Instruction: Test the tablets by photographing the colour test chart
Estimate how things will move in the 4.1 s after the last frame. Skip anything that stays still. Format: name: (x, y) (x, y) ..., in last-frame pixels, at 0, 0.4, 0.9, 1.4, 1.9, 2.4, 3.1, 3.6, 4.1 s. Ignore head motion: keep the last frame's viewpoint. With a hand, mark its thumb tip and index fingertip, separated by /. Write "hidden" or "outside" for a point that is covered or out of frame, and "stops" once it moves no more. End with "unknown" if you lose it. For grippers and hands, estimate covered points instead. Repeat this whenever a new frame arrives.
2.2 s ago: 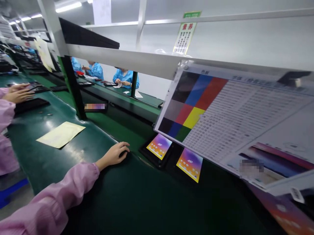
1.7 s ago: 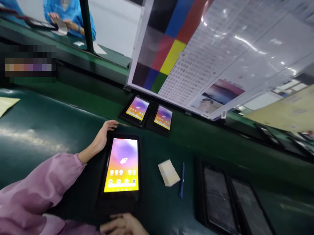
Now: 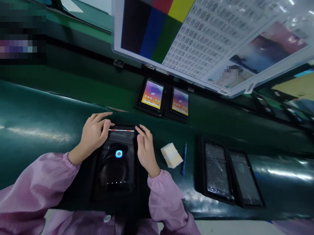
black tablet: (118, 161) (119, 163) (118, 163) (118, 165) (121, 180) (125, 177) (203, 137) (201, 128) (208, 129)
left hand: (108, 120)/(114, 124) (109, 120)/(113, 127) (111, 122)/(114, 127) (110, 122)/(114, 130) (110, 132)/(116, 139) (108, 128)/(118, 122) unknown
right hand: (139, 134)/(134, 126) (139, 134)/(134, 128) (137, 135)/(134, 127) (136, 136)/(134, 127) (148, 149)/(135, 142) (151, 165)/(144, 153) outside/(257, 140) (308, 190)/(231, 139) unknown

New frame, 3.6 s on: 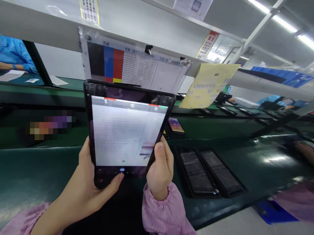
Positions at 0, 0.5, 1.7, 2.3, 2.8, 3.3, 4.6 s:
black tablet: (127, 134) (127, 133) (127, 133) (129, 135) (129, 135) (129, 135) (134, 133)
left hand: (116, 169)/(102, 133) (116, 168)/(103, 132) (117, 167)/(100, 130) (116, 168)/(96, 129) (116, 168)/(99, 130) (116, 168)/(98, 131) (102, 168)/(97, 130)
right hand: (158, 142)/(141, 135) (159, 142)/(142, 139) (158, 142)/(140, 135) (137, 145)/(139, 133) (138, 145)/(138, 132) (137, 146)/(139, 134) (140, 144)/(143, 130)

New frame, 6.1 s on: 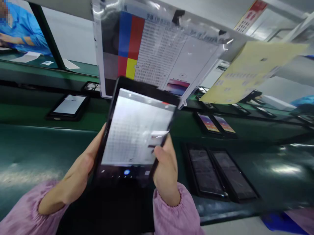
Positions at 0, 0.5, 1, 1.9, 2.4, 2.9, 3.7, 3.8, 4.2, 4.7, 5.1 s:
black tablet: (136, 133) (113, 195) (116, 188) (112, 189) (114, 187) stops
white foam block: hidden (157, 160) (143, 146) (140, 148) stops
left hand: (95, 150)/(106, 129) (94, 179)/(95, 176) (103, 192)/(97, 174) (94, 206)/(95, 176) (101, 203)/(97, 174) (106, 202)/(98, 173) (111, 202)/(97, 172) (111, 205)/(98, 172) (110, 210)/(98, 172) (110, 207)/(98, 172) (111, 205)/(98, 172)
right hand: (154, 144)/(152, 123) (150, 162)/(154, 148) (142, 151)/(145, 142) (140, 153)/(143, 144) (139, 153)/(142, 144) (139, 154)/(141, 144) stops

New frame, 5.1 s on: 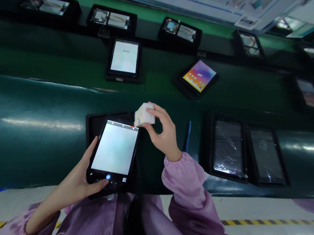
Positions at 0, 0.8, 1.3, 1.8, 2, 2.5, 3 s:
black tablet: (114, 153) (113, 155) (111, 150) stops
white foam block: (145, 114) (167, 125) (164, 125) stops
left hand: (108, 171)/(95, 137) (94, 149)/(97, 141) (92, 148)/(90, 135) stops
right hand: (143, 123)/(146, 110) (151, 123)/(146, 114) (136, 129)/(131, 121) (134, 127)/(129, 118) stops

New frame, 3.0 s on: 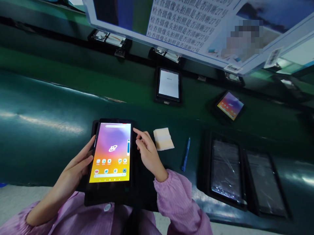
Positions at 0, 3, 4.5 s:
black tablet: (112, 154) (146, 86) (165, 86)
black tablet: (231, 105) (276, 111) (296, 106)
black tablet tray: (226, 119) (275, 115) (299, 113)
black tablet in a tray: (169, 86) (169, 86) (219, 100)
left hand: (96, 151)/(93, 139) (156, 108)/(156, 101) (184, 109)/(184, 99)
right hand: (137, 139)/(132, 129) (260, 119)/(270, 123) (279, 104)/(272, 105)

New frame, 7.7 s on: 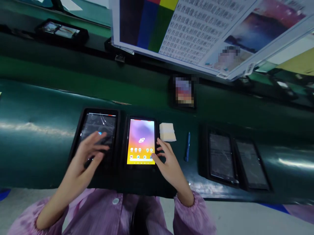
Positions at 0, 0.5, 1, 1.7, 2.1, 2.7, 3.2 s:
black tablet: (141, 142) (142, 144) (145, 144) (176, 103) (171, 98) (165, 97) (163, 95)
left hand: (102, 152)/(97, 132) (128, 164)/(125, 143) (125, 164)/(124, 141) (144, 146)/(121, 87) (138, 146)/(127, 101) (136, 145)/(125, 104) (138, 144)/(125, 106)
right hand: (154, 153)/(156, 138) (156, 147)/(159, 136) (163, 142)/(156, 137) unknown

